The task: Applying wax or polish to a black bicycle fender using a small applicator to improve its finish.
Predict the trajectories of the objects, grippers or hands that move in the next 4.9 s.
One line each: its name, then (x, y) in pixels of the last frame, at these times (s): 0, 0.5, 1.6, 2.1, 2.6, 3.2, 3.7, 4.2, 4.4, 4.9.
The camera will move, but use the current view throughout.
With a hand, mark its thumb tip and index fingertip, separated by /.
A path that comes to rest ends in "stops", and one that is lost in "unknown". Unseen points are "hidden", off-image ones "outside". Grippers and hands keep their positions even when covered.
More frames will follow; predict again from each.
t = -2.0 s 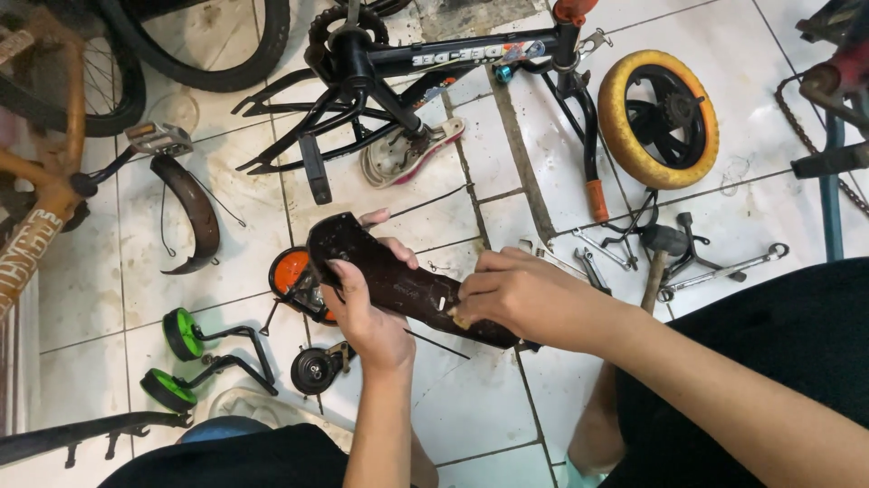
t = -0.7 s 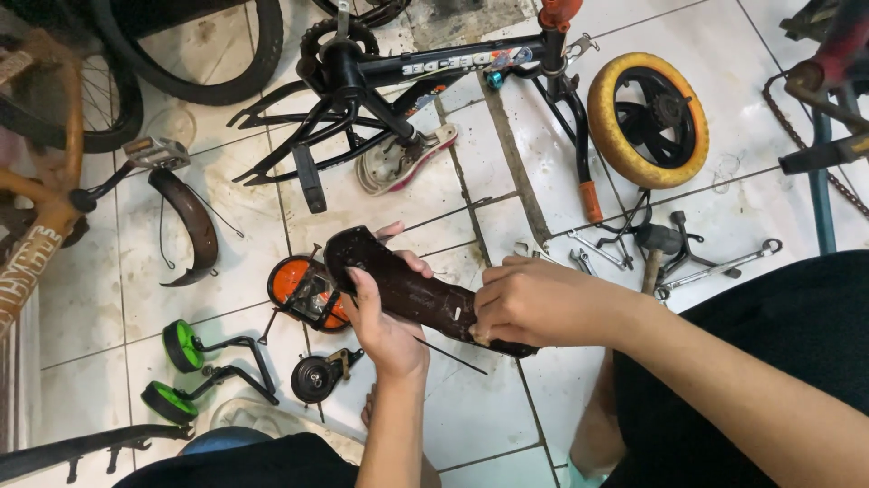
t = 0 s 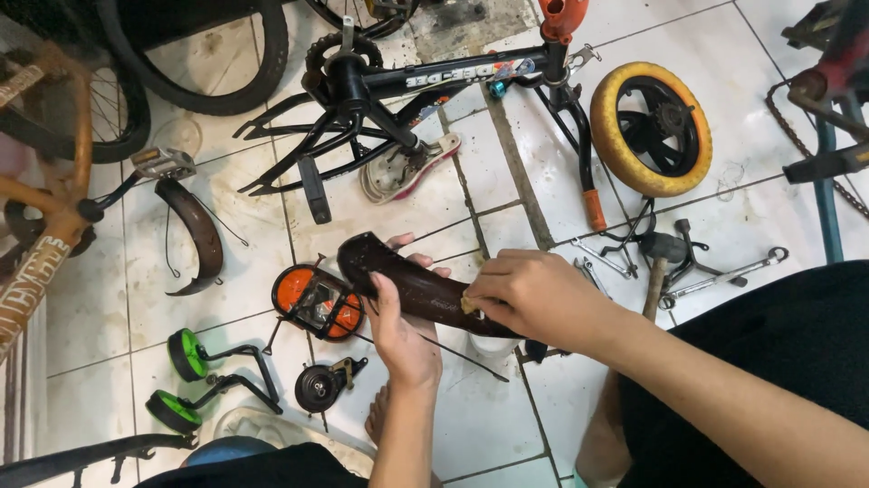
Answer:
dark bicycle fender with wire stays: (441, 298) (460, 315) (506, 369) (493, 361) (492, 369) (494, 379) (497, 371) (505, 363) stops
small yellow sponge applicator: (470, 305) (472, 333) (470, 324) (458, 308) (463, 315) (474, 349) (473, 321) (479, 282) (477, 271) (489, 247)
left hand: (370, 272)/(380, 240) (385, 263)/(411, 240) (439, 269)/(476, 260) (400, 266)/(459, 260) (421, 261)/(478, 257) (428, 257)/(486, 258) (435, 261)/(487, 264) (437, 265)/(486, 263) (437, 264)/(474, 253) (452, 269)/(508, 264)
right hand: (476, 298)/(483, 302) (463, 330)/(486, 331) (466, 330)/(486, 322) (464, 311)/(472, 309) (477, 321)/(489, 324) (486, 348)/(496, 352) (479, 318)/(492, 323) (488, 287)/(494, 291) (484, 273)/(489, 272) (500, 256)/(502, 249)

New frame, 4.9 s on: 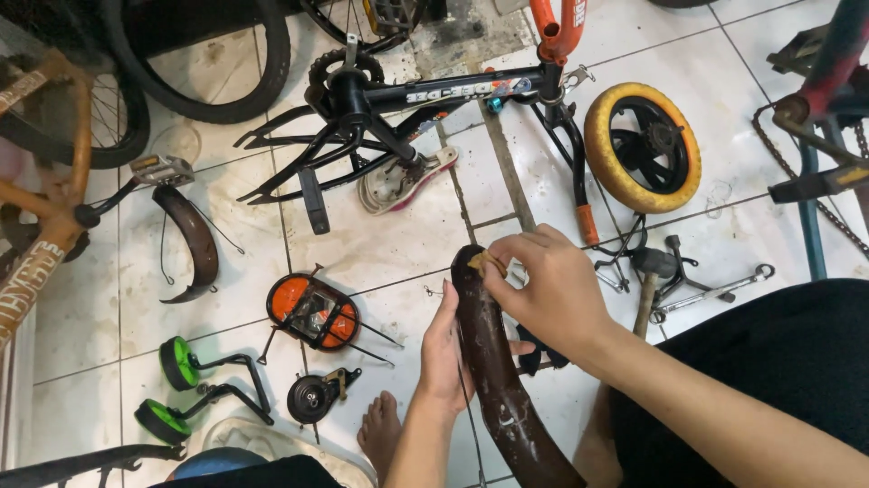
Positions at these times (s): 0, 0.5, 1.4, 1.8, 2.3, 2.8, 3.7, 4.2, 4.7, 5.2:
dark bicycle fender with wire stays: (496, 380) (499, 379) (486, 373) (464, 358) (459, 346) (447, 328) (437, 311) stops
small yellow sponge applicator: (482, 262) (466, 278) (458, 320) (459, 343) (465, 339) (468, 331) (481, 328) (487, 333) (497, 331) (507, 329)
left hand: (446, 282)/(500, 279) (443, 279)/(491, 278) (442, 277)/(450, 248) (412, 273)/(418, 235) (415, 277)/(411, 232) (384, 282)/(381, 247) (384, 273)/(381, 251) (378, 268)/(369, 260) (380, 273)/(379, 264) (365, 279)/(366, 270)
right hand: (493, 270)/(494, 263) (467, 290)/(468, 285) (464, 323)/(478, 334) (468, 346)/(487, 353) (475, 344)/(491, 349) (482, 333)/(491, 336) (485, 326)/(505, 330) (500, 334)/(512, 339) (511, 338)/(525, 345) (521, 328)/(536, 332)

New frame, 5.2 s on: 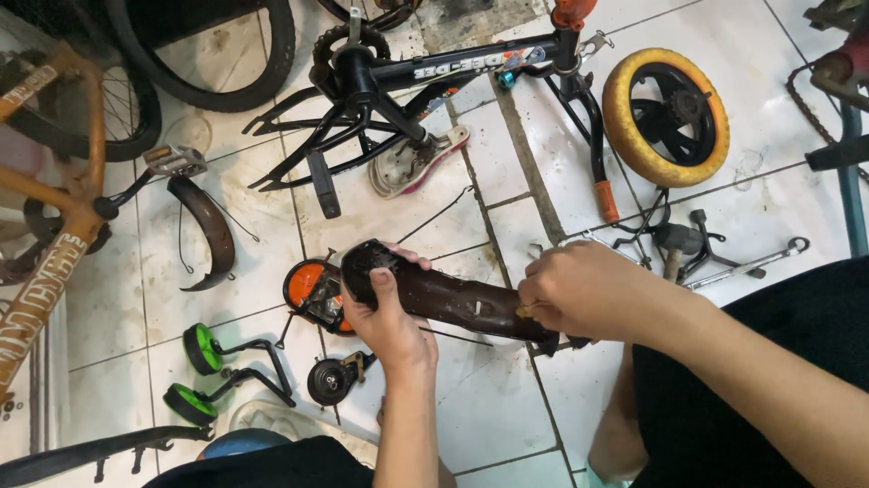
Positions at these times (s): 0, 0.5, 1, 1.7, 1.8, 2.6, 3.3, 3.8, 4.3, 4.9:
dark bicycle fender with wire stays: (451, 300) (442, 295) (444, 298) (446, 298) (441, 296) (405, 305) (328, 322) (345, 317) (333, 323) (327, 327)
small yellow sponge applicator: (525, 310) (522, 298) (494, 311) (504, 294) (498, 296) (506, 273) (493, 310) hidden hidden hidden
left hand: (378, 261)/(379, 252) (372, 261)/(368, 251) (386, 256)/(375, 252) (390, 250)/(384, 256) (388, 251)/(380, 254) (348, 257)/(320, 257) (266, 276)/(244, 271) (295, 264)/(271, 257) (285, 269)/(262, 268) (276, 275)/(245, 268)
right hand: (540, 309)/(556, 314) (538, 302)/(541, 299) (510, 322)/(524, 321) (518, 303)/(504, 285) (511, 308)/(494, 306) (506, 288)/(500, 284) (519, 313)/(506, 315) (497, 332)/(494, 334) (499, 333)/(503, 325) (499, 332)/(507, 329)

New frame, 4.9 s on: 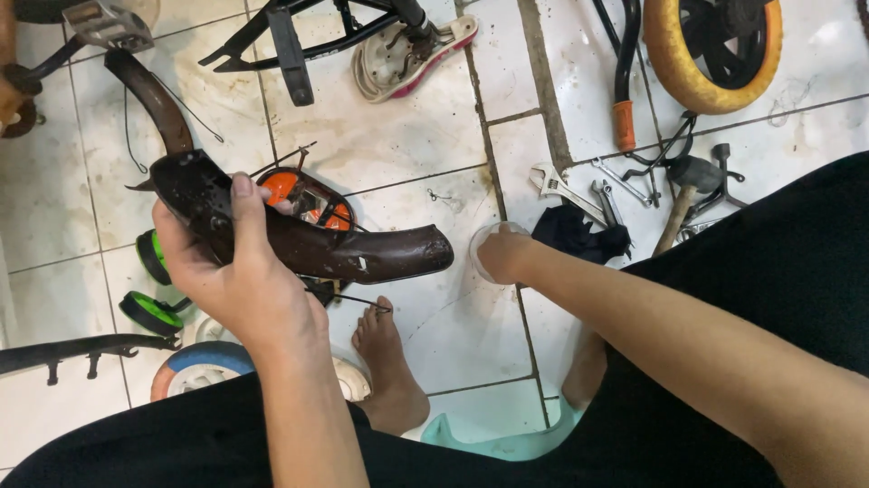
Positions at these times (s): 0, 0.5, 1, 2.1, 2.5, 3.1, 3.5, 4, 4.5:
dark bicycle fender with wire stays: (310, 251) (311, 254) (327, 257) (358, 250) (367, 253) (373, 244) (371, 241) (375, 244) (388, 243)
small yellow sponge applicator: hidden hidden hidden (494, 250) hidden hidden hidden (516, 247) (462, 249)
left hand: (243, 182)/(201, 170) (251, 190)/(216, 179) (269, 184)/(242, 173) (305, 169)/(277, 157) (310, 164)/(285, 154) (317, 165)/(288, 154) (313, 164)/(285, 156) (319, 169)/(292, 159) (331, 173)/(312, 163)
right hand: (493, 266)/(501, 263) (499, 256)/(505, 258) (494, 259)/(500, 262) (512, 257)/(500, 252) (513, 258)/(504, 256) (507, 267)/(502, 265) (503, 260)/(497, 255) (512, 261)/(502, 250) (477, 242)/(462, 252)

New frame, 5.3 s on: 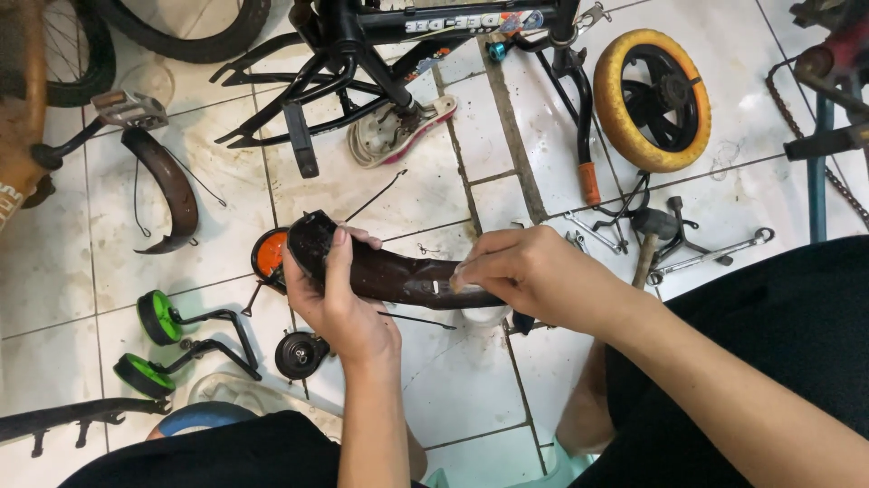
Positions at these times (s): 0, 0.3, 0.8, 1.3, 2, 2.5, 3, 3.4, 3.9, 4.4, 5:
dark bicycle fender with wire stays: (401, 278) (400, 277) (400, 278) (397, 279) (392, 273) (408, 273) (434, 265) (433, 269) (431, 267) (446, 264) (456, 269)
small yellow sponge applicator: (459, 283) (463, 278) (477, 273) (472, 270) (473, 244) (479, 251) (474, 240) (491, 263) (478, 259) (491, 274) (509, 280)
left hand: (342, 234)/(326, 229) (339, 236)/(320, 229) (336, 237)/(318, 231) (331, 237)/(315, 233) (327, 239)/(310, 237) (353, 249)/(334, 245) (390, 239)/(373, 232) (382, 238)/(365, 226) (379, 236)/(359, 223) (404, 255)/(398, 238) (414, 254)/(402, 231)
right hand: (474, 279)/(457, 287) (477, 273)/(460, 281) (485, 265)/(473, 271) (480, 269)/(463, 267) (475, 260)/(465, 262) (492, 253)/(478, 252) (485, 256)/(478, 242) (500, 258)/(489, 263) (493, 261)/(488, 265) (516, 284)/(499, 276) (534, 287)/(516, 287)

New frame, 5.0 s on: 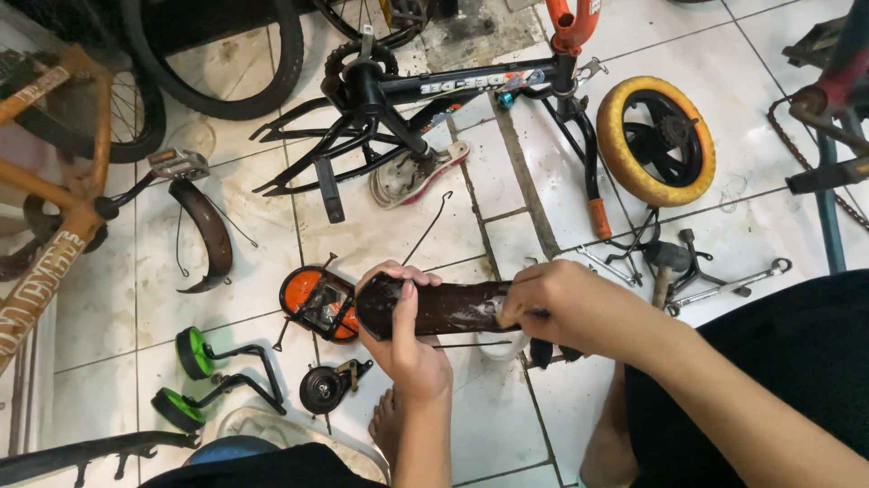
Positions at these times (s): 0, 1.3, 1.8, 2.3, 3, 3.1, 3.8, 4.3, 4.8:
dark bicycle fender with wire stays: (451, 308) (443, 307) (436, 307) (444, 306) (464, 319) (502, 354) (468, 316) (467, 313) (440, 295)
small yellow sponge applicator: (505, 317) (525, 298) (509, 301) (479, 303) (491, 333) (471, 329) (483, 321) (491, 344) (441, 312)
left hand: (413, 294)/(402, 274) (397, 295)/(385, 277) (364, 285)/(379, 278) (377, 273)/(402, 272) (394, 277)/(437, 278) (420, 276)/(457, 281) (365, 332)/(429, 272) (351, 341)/(424, 275) (372, 326)/(444, 282)
right hand: (528, 325)/(512, 325) (543, 309)/(526, 301) (521, 307)/(510, 305) (494, 307)/(494, 313) (500, 333)/(502, 341) (484, 322)/(488, 330) (501, 321)/(497, 332) (507, 340)/(509, 352) (459, 321)/(450, 332)

